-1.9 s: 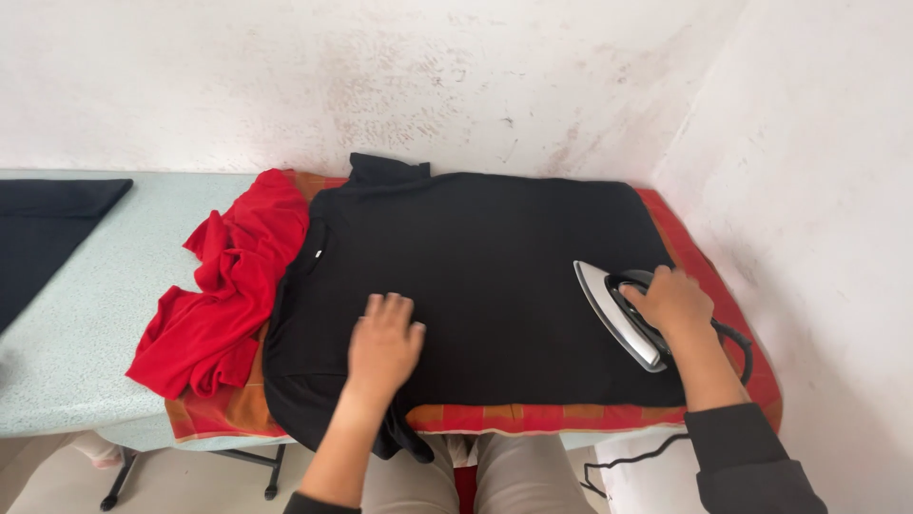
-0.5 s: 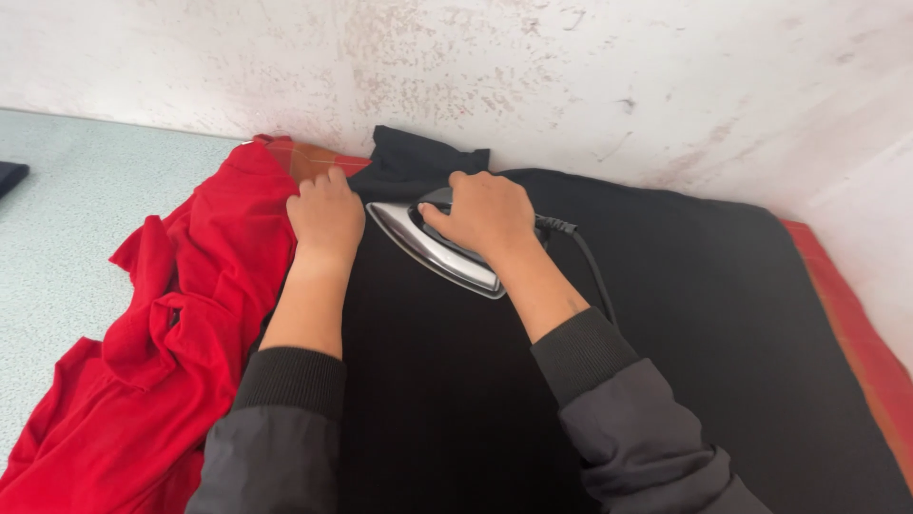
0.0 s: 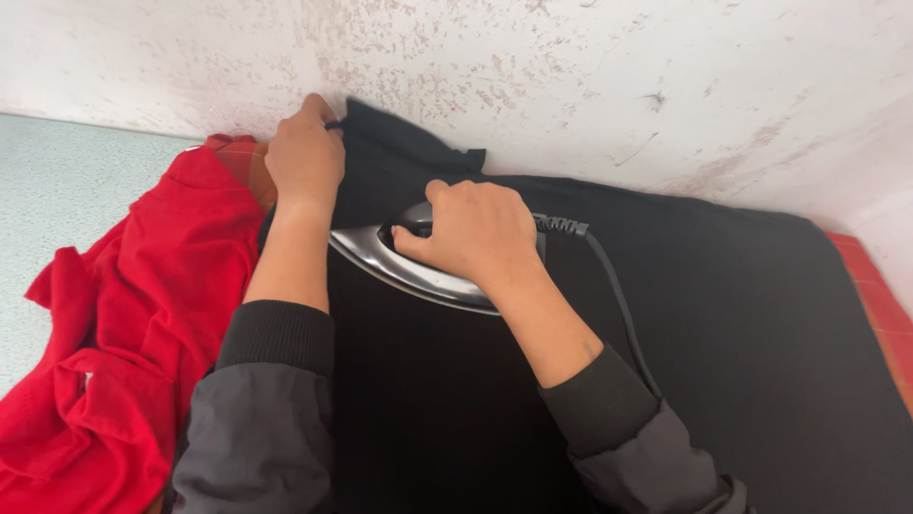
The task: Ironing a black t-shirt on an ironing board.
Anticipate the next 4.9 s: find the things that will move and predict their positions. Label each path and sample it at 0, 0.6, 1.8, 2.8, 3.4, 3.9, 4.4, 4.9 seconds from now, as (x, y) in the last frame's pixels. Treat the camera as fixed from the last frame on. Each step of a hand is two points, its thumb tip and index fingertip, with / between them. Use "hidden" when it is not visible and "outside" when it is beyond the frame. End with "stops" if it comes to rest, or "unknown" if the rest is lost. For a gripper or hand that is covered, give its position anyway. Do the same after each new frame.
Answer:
silver and black clothes iron: (435, 257) (392, 220) (743, 348) outside outside outside outside (697, 422)
black t-shirt: (514, 364) (486, 364) (540, 447) stops
left hand: (330, 134)/(327, 122) (296, 204)/(271, 195) (469, 349)/(466, 297) (267, 479)/(177, 440) outside/(362, 444) outside/(273, 453) outside/(272, 457) outside/(259, 454)
right hand: (388, 235)/(441, 212) (347, 173)/(407, 180) (748, 298)/(794, 310) outside outside outside outside (732, 373)/(722, 349)

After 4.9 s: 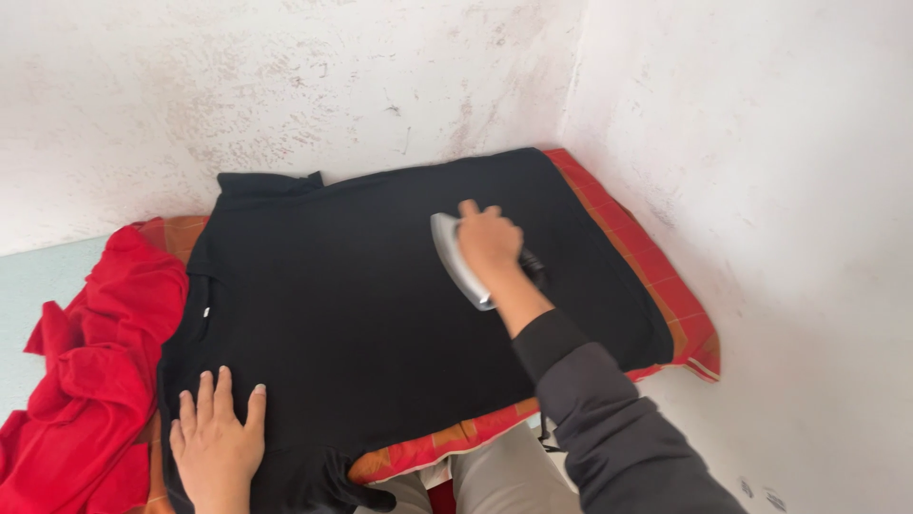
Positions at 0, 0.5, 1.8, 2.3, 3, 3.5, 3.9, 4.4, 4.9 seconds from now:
silver and black clothes iron: (472, 258) (585, 238) (556, 320) (431, 370) (293, 379) (256, 383) (247, 410) (392, 363) (486, 357)
left hand: (260, 393)/(221, 371) (259, 396)/(221, 374) (264, 391)/(229, 377) (259, 393)/(224, 380) (184, 476)/(157, 450) (184, 484)/(146, 478) outside (199, 481)/(173, 477) (290, 388)/(260, 369)
right hand: (468, 221)/(468, 215) (591, 195)/(595, 193) (545, 282)/(581, 293) (410, 346)/(445, 333) (249, 373)/(293, 330) (207, 373)/(260, 345) (205, 411)/(261, 369) (357, 351)/(391, 310) (470, 351)/(503, 322)

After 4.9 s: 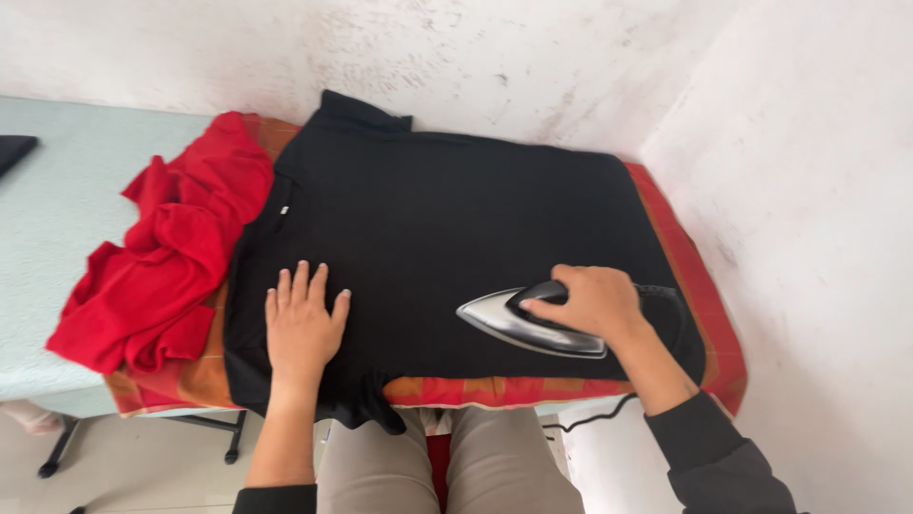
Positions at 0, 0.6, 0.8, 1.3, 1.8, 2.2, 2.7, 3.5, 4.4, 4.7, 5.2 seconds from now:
silver and black clothes iron: (536, 320) (447, 300) (405, 301) (555, 248) (644, 282) (556, 329) (441, 314) (628, 277) (574, 324) (560, 322) (454, 265)
left hand: (347, 295)/(322, 270) (329, 289)/(319, 265) (320, 292)/(312, 266) (321, 297)/(317, 268) (321, 301)/(315, 271) (331, 292)/(318, 271) (332, 292)/(317, 271) (332, 292)/(317, 272) (336, 293)/(319, 272) stops
right hand: (525, 308)/(560, 294) (433, 271)/(457, 250) (395, 277)/(393, 260) (556, 212)/(561, 203) (659, 245)/(675, 246) (554, 305)/(577, 297) (429, 287)/(452, 270) (638, 234)/(665, 252) (569, 292)/(599, 297) (559, 287)/(588, 294) (438, 233)/(469, 226)

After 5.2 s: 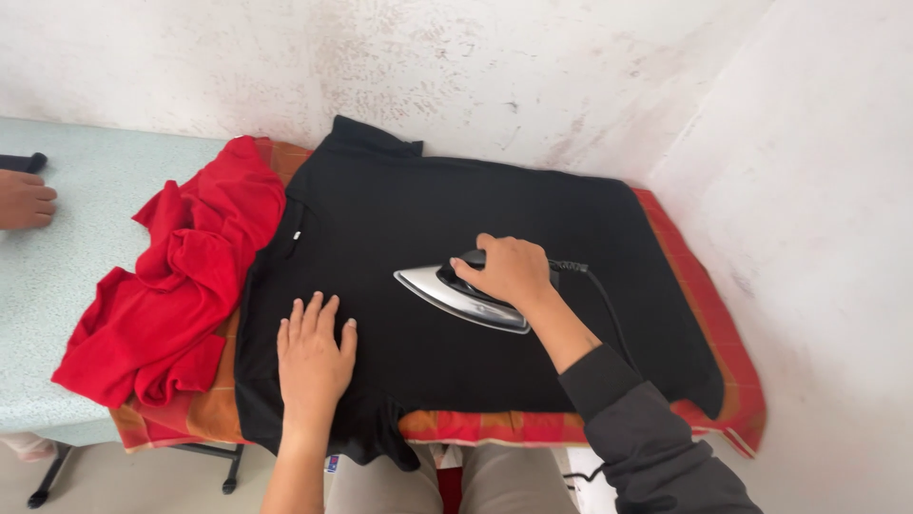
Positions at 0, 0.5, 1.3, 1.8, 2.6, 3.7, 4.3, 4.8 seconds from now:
silver and black clothes iron: (466, 294) (389, 217) (353, 197) (423, 214) (605, 297) (433, 313) (615, 289) (632, 361)
left hand: (351, 322)/(333, 299) (351, 319)/(344, 296) (343, 319)/(337, 298) (343, 321)/(337, 301) (337, 329)/(330, 315) (326, 339)/(319, 313) stops
right hand: (451, 262)/(481, 255) (365, 182)/(397, 194) (329, 164)/(364, 173) (406, 176)/(438, 189) (604, 254)/(633, 263) (410, 280)/(448, 279) (622, 253)/(636, 251) (638, 320)/(678, 344)

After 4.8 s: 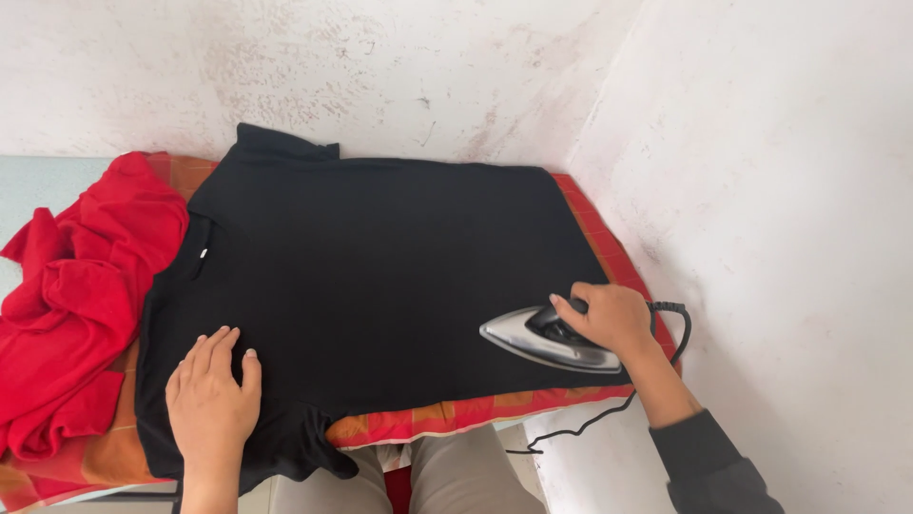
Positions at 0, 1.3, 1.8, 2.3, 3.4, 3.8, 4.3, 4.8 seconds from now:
silver and black clothes iron: (555, 337) (322, 371) (431, 262) (576, 260) (558, 324) (527, 330) (422, 341) (268, 343)
black t-shirt: (378, 286) (378, 286) (378, 286) (378, 286) (378, 286) (378, 286) (401, 292) (404, 298)
left hand: (247, 357)/(232, 334) (234, 349)/(192, 324) (241, 348)/(204, 326) (243, 348)/(207, 327) (244, 350)/(208, 333) (245, 349)/(208, 332) (173, 357)/(141, 360) (148, 358)/(131, 361)
right hand: (557, 297)/(594, 315) (315, 348)/(305, 330) (429, 229)/(428, 223) (589, 228)/(594, 225) (563, 283)/(592, 306) (531, 287)/(564, 306) (410, 310)/(445, 298) (231, 327)/(286, 287)

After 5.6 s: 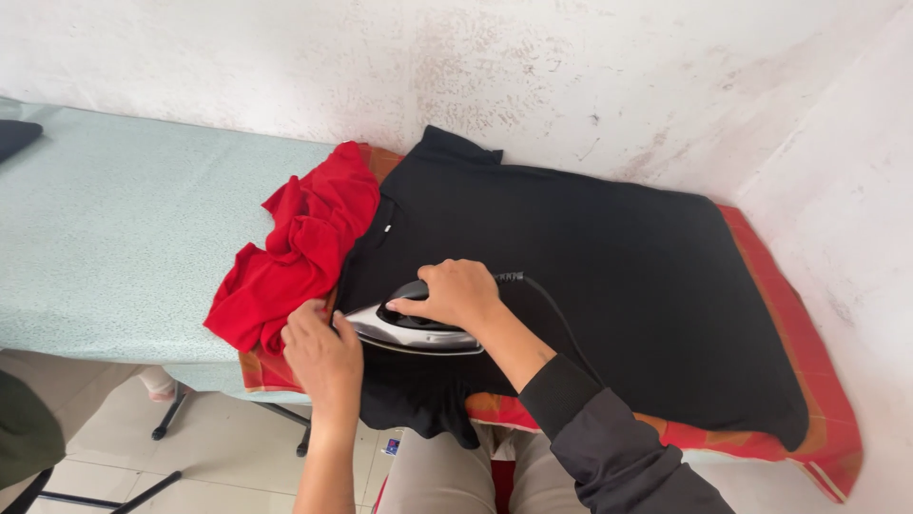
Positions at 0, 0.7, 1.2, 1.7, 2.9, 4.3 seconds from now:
silver and black clothes iron: (414, 324) (521, 369) (568, 333) (641, 355) (577, 372) (719, 345)
left hand: (338, 321)/(320, 304) (367, 328)/(358, 296) stops
right hand: (392, 308)/(426, 280) (511, 355)/(545, 332) (557, 305)/(604, 317) (638, 329)/(687, 340) (571, 353)/(621, 351) (719, 317)/(766, 337)

